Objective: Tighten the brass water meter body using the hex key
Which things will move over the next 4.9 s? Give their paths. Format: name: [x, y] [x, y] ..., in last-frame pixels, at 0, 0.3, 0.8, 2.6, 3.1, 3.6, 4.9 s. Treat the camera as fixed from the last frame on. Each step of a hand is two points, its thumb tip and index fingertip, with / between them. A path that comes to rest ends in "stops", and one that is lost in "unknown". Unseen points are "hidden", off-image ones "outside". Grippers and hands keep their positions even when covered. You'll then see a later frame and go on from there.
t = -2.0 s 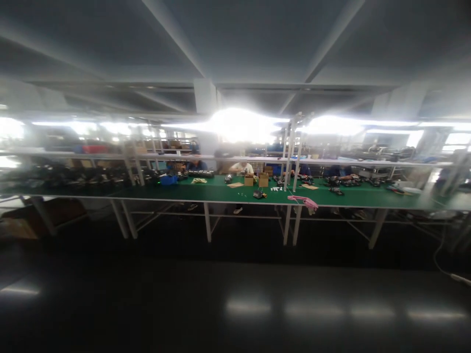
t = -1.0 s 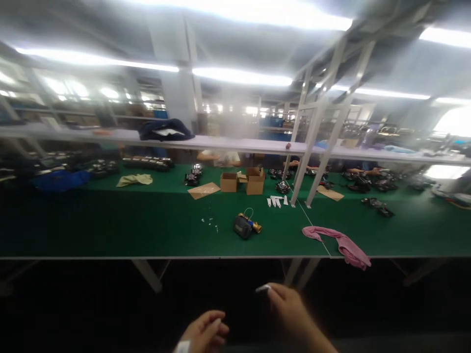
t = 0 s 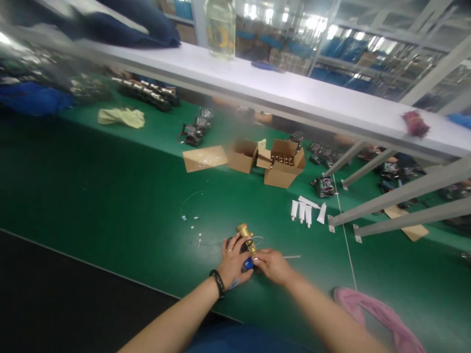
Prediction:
brass water meter with black housing: [244, 246] [244, 246] [248, 245] [254, 238] [261, 229] [254, 237] [244, 244]
long steel hex key: [283, 257] [285, 263] hidden [282, 270] [282, 256] [281, 242] [280, 268]
small round blue cap: [248, 264] [246, 261] [248, 259] hidden [266, 236] [264, 234] [252, 251]
left hand: [252, 269]/[256, 256] [253, 266]/[255, 254] [256, 261]/[257, 253] [263, 250]/[263, 246] [269, 237]/[270, 234] [265, 243]/[266, 240] [252, 254]/[252, 252]
right hand: [256, 260]/[253, 266] [255, 260]/[252, 264] [259, 267]/[261, 256] [298, 286]/[296, 286] unknown

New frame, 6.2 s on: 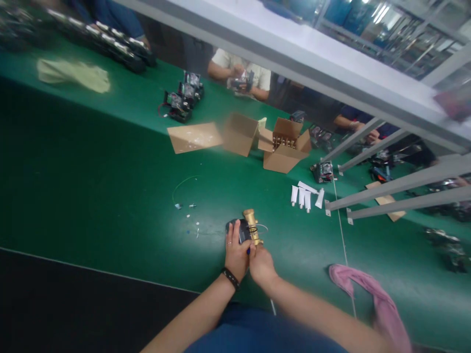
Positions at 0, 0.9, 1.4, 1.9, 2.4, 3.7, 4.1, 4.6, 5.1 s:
long steel hex key: [269, 294] [215, 269] [277, 254] [272, 244] [268, 234] hidden hidden hidden [301, 255]
small round blue cap: hidden hidden [248, 251] [248, 250] [248, 250] [247, 247] [252, 245] [262, 232] [264, 229]
left hand: [252, 245]/[255, 244] [254, 246]/[251, 237] [256, 248]/[258, 246] [259, 247]/[259, 246] [257, 246]/[259, 244] [256, 254]/[257, 239] [255, 252]/[255, 247] [246, 262]/[245, 249] [235, 285]/[232, 270]
right hand: [254, 245]/[252, 250] [197, 269]/[199, 266] [293, 259]/[291, 259] unknown

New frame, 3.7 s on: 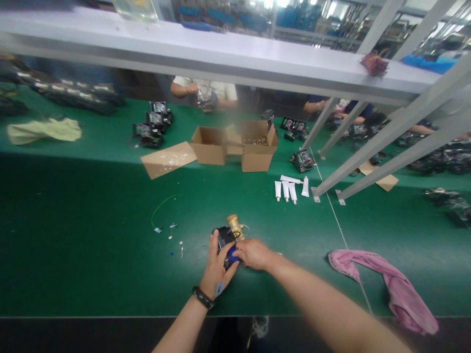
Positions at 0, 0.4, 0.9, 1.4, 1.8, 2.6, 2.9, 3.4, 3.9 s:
long steel hex key: hidden hidden hidden [287, 250] [285, 240] stops
small round blue cap: [233, 255] [237, 251] [249, 235] [252, 231] [252, 231] [252, 231] [251, 231] [251, 232] [269, 250]
left hand: [235, 260]/[234, 243] [234, 257]/[233, 253] [223, 270]/[219, 257] [214, 298]/[211, 282] [238, 291]/[226, 286] [257, 283]/[246, 284] [259, 282]/[249, 283] [257, 284]/[247, 286] [281, 251]/[271, 245]
right hand: [234, 253]/[238, 254] [237, 247]/[241, 253] [248, 253]/[246, 243] [257, 238]/[261, 236] [252, 242]/[252, 245] [263, 226]/[261, 229] [259, 223]/[260, 227] [257, 231]/[251, 224] [280, 254]/[269, 242]

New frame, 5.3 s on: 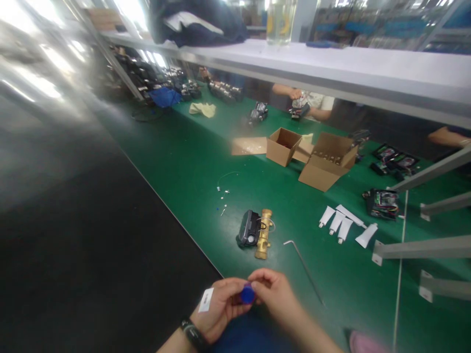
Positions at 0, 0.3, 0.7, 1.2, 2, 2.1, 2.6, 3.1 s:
brass water meter with black housing: [255, 232] [255, 232] [255, 232] [255, 232] [255, 232] [255, 232] [256, 230] [240, 225]
small round blue cap: [247, 293] [245, 296] [245, 291] [255, 283] [272, 282] [276, 280] [277, 277] [266, 278]
left hand: [245, 284]/[250, 286] [244, 283]/[246, 287] [249, 281]/[251, 281] [268, 283]/[265, 275] [292, 280]/[290, 278] [290, 273]/[290, 280] [266, 228]/[257, 220] [249, 224]/[246, 217]
right hand: [252, 285]/[249, 283] [251, 293]/[245, 289] [253, 305]/[248, 283] [281, 291]/[276, 273] [297, 293]/[295, 278] [299, 289]/[297, 276] [296, 283]/[295, 273] [279, 282]/[279, 273]

